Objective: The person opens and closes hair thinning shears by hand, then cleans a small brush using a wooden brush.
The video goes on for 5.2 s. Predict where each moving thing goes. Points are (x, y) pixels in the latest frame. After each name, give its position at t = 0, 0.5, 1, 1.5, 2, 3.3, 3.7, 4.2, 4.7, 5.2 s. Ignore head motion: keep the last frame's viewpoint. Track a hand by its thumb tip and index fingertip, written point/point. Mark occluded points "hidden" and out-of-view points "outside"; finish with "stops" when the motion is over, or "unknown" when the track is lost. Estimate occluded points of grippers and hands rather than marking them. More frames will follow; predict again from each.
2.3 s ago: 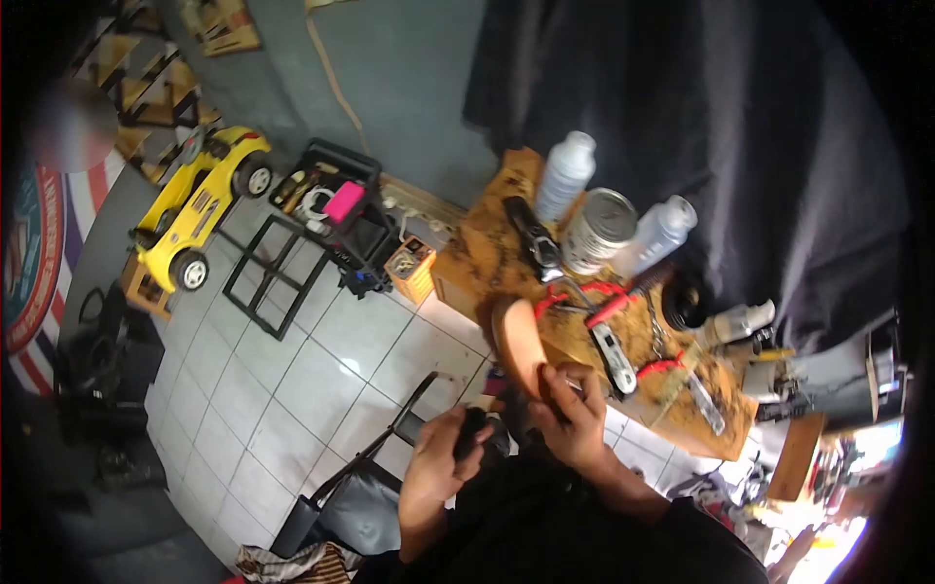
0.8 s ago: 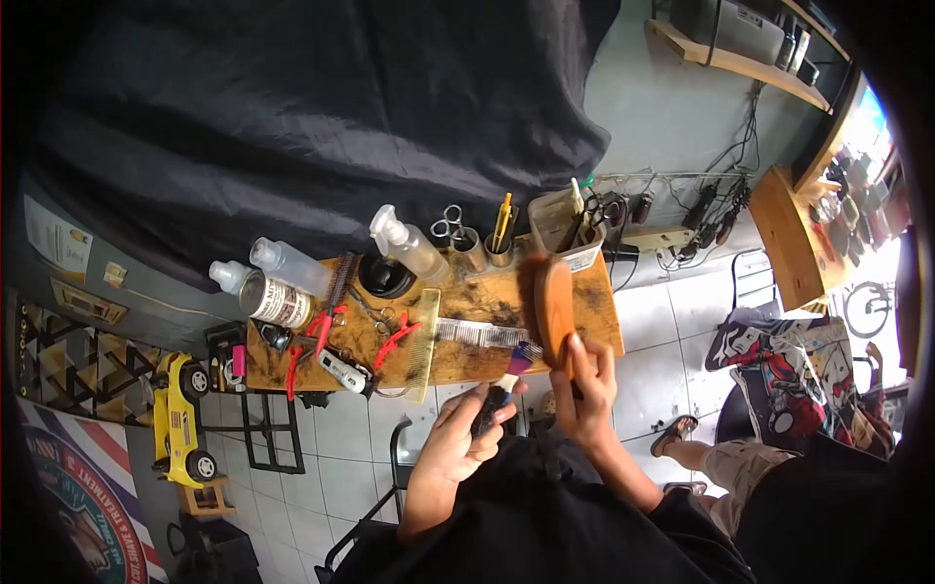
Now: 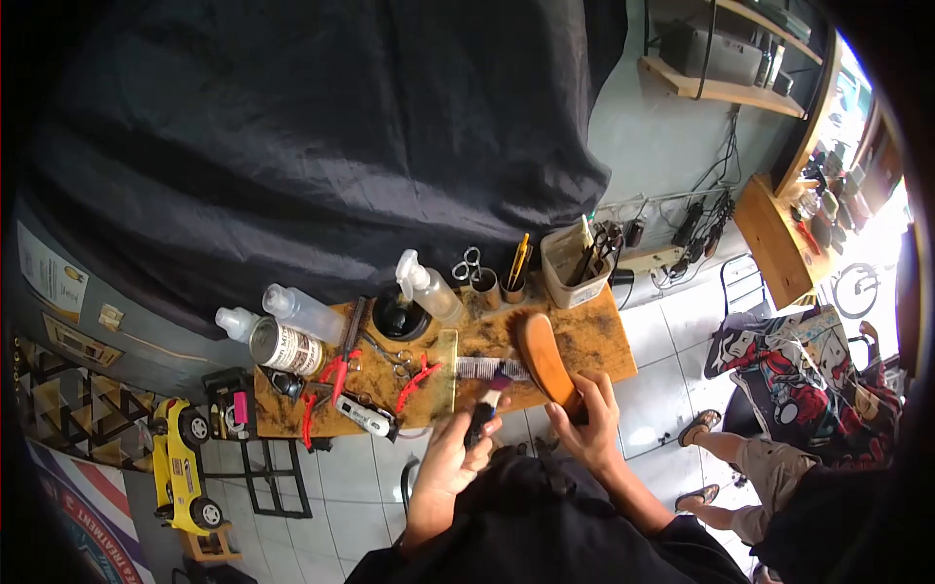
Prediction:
long wooden brush with brown bristles: (552, 374) (534, 390) (513, 405) (511, 385) (517, 386) (522, 414) (460, 408) (447, 403) (469, 417) (483, 433)
small black-bristled brush with striped handle: (494, 394) (465, 396) (442, 376) (438, 396) (456, 396) (410, 383) (430, 417) (418, 431) (418, 422) (419, 411)
left hand: (467, 406)/(498, 401) (439, 404)/(472, 398) (406, 394)/(442, 390) (407, 407)/(442, 410) (422, 404)/(459, 414) (380, 403)/(410, 397) (403, 423)/(424, 409) (395, 429)/(421, 439) (389, 423)/(419, 432) (389, 418)/(418, 424)
right hand: (557, 405)/(577, 369) (544, 424)/(552, 404) (521, 434)/(532, 436) (511, 416)/(518, 409) (515, 409)/(531, 393) (521, 445)/(536, 429) (466, 440)/(483, 419) (443, 434)/(459, 425) (457, 444)/(478, 428) (480, 458)/(502, 439)

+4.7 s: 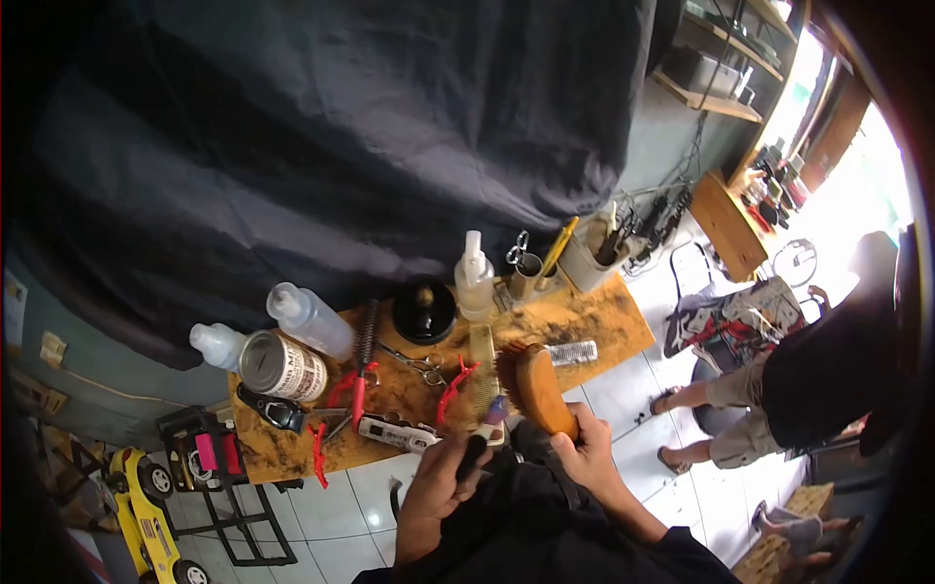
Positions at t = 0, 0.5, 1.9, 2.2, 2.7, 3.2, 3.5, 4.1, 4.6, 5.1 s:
long wooden brush with brown bristles: (548, 403) (550, 420) (594, 362) (618, 331) (625, 343) (626, 347) (619, 355) (601, 360) (628, 328) (635, 321)
small black-bristled brush with striped handle: (489, 423) (482, 412) (557, 355) (572, 357) (572, 366) (583, 368) (598, 387) (585, 371) (590, 368) (594, 369)
left hand: (458, 432)/(489, 435) (454, 428)/(481, 428) (536, 360)/(558, 363) (548, 361)/(568, 369) (547, 374)/(573, 383) (556, 377)/(580, 385) (575, 384)/(599, 397) (560, 371)/(584, 379) (565, 374)/(588, 382) (569, 375)/(593, 384)
right hand: (545, 432)/(557, 413) (556, 445)/(569, 421) (601, 384)/(607, 366) (617, 360)/(621, 354) (618, 370)/(621, 357) (618, 373)/(621, 363) (617, 374)/(626, 350) (599, 383)/(608, 358) (624, 351)/(623, 336) (634, 347)/(624, 341)

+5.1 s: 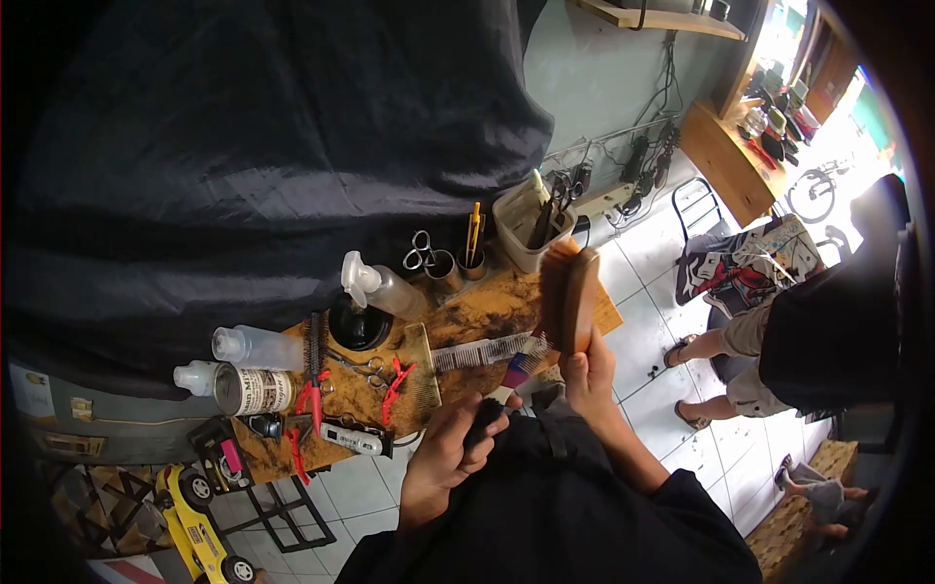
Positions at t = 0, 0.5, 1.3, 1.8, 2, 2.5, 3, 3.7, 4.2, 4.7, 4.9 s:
long wooden brush with brown bristles: (576, 314) (557, 330) (583, 315) (618, 343) (610, 370) (565, 391) (534, 353) (553, 331) (552, 347) (508, 385) (500, 350)
small black-bristled brush with striped handle: (508, 384) (503, 381) (498, 396) (522, 342) (512, 347) (487, 384) (495, 407) (501, 405) (500, 408) (481, 426) (465, 424)
left hand: (472, 395)/(511, 398) (468, 390)/(502, 391) (458, 398)/(492, 414) (395, 374)/(401, 386) (459, 386)/(463, 368) (488, 394)/(505, 395) (487, 409)/(502, 420) (491, 414)/(508, 419) (494, 409)/(512, 410) (459, 415)/(497, 404) (431, 423)/(479, 420)
right hand: (568, 350)/(567, 335) (555, 362)/(562, 347) (547, 351)/(557, 338) (587, 351)/(592, 345) (570, 380)/(576, 376) (554, 426)/(560, 417) (548, 381)/(571, 368) (572, 364)/(589, 355) (571, 380)/(585, 365) (532, 412)/(554, 394) (513, 383)/(546, 369)

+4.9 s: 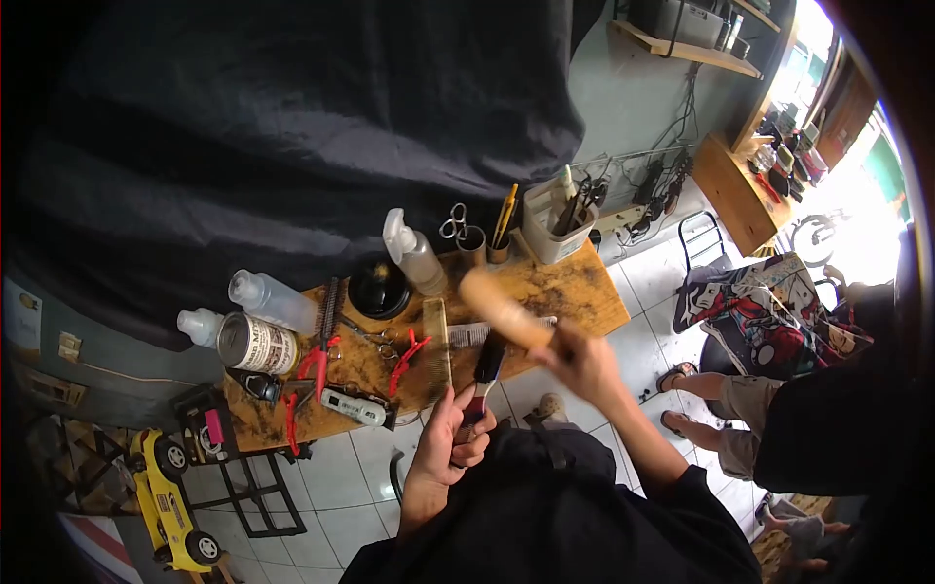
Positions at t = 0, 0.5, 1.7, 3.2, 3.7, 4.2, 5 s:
long wooden brush with brown bristles: (520, 324) (496, 325) (467, 379) (539, 334) (567, 308) (581, 300) (533, 379)
small black-bristled brush with striped handle: (481, 391) (431, 410) (457, 350) (510, 351) (519, 351) (515, 352) (497, 341)
left hand: (447, 386)/(493, 390) (427, 416)/(437, 426) (436, 375)/(451, 372) (501, 352)/(515, 374) (517, 361)/(529, 350) (509, 370)/(513, 342) (487, 370)/(488, 359)
right hand: (530, 355)/(560, 348) (487, 363)/(518, 360) (489, 413)/(494, 370) (559, 363)/(562, 321) (580, 339)/(588, 307) (593, 331)/(600, 304) (557, 405)/(557, 365)

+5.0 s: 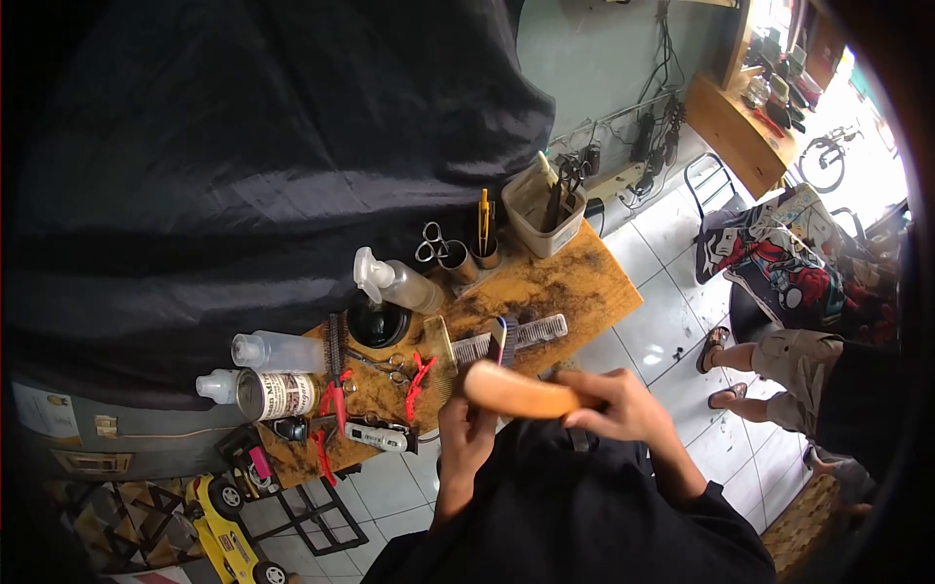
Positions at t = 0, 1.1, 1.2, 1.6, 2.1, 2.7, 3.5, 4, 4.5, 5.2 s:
long wooden brush with brown bristles: (538, 397) (523, 345) (520, 347) (535, 337) (546, 323) (529, 336) (529, 349) (533, 348) (510, 381) (523, 404)
small black-bristled brush with striped handle: (498, 358) hidden hidden (526, 379) (507, 371) (505, 358) (503, 352) (493, 374) (477, 402) (466, 425)
left hand: (492, 391)/(492, 377) (524, 393)/(533, 366) (516, 385)/(520, 355) (523, 388)/(529, 353) (509, 366)/(504, 336) (506, 362)/(496, 326) (494, 362)/(514, 371) (497, 382)/(507, 379) (470, 404)/(489, 413) (455, 422)/(476, 432)
right hand: (565, 423)/(563, 377) (540, 377)/(540, 344) (537, 377)/(537, 329) (556, 379)/(559, 321) (557, 363)/(574, 307) (538, 371)/(544, 323) (538, 378)/(540, 335) (534, 384)/(549, 329) (509, 422)/(527, 366) (518, 442)/(542, 392)

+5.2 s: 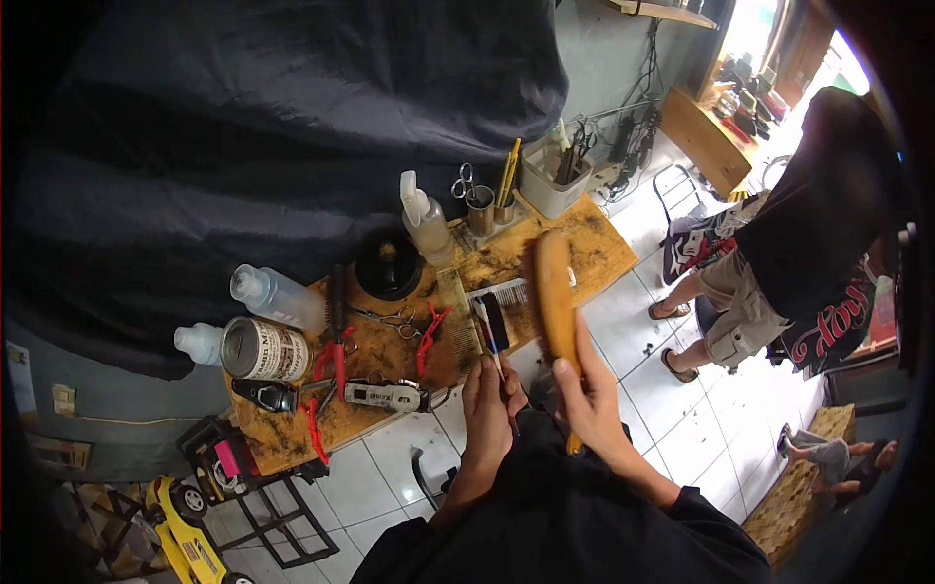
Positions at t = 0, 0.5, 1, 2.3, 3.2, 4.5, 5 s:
long wooden brush with brown bristles: (560, 327) (561, 294) (594, 255) (637, 230) (614, 227) (585, 255) (595, 261)
small black-bristled brush with striped handle: (498, 359) (531, 325) (581, 306) (607, 275) (579, 317) (531, 270) (566, 284)
left hand: (486, 357)/(508, 367) (519, 322)/(541, 329) (569, 289)/(575, 277) (604, 271)/(615, 293) (587, 330)/(577, 292) (535, 278)/(522, 259) (568, 276)/(562, 264)
right hand: (558, 366)/(576, 315) (583, 328)/(590, 275) (614, 299)/(610, 257) (641, 251)/(644, 233) (625, 254)/(617, 228) (609, 283)/(608, 236) (614, 294)/(611, 247)

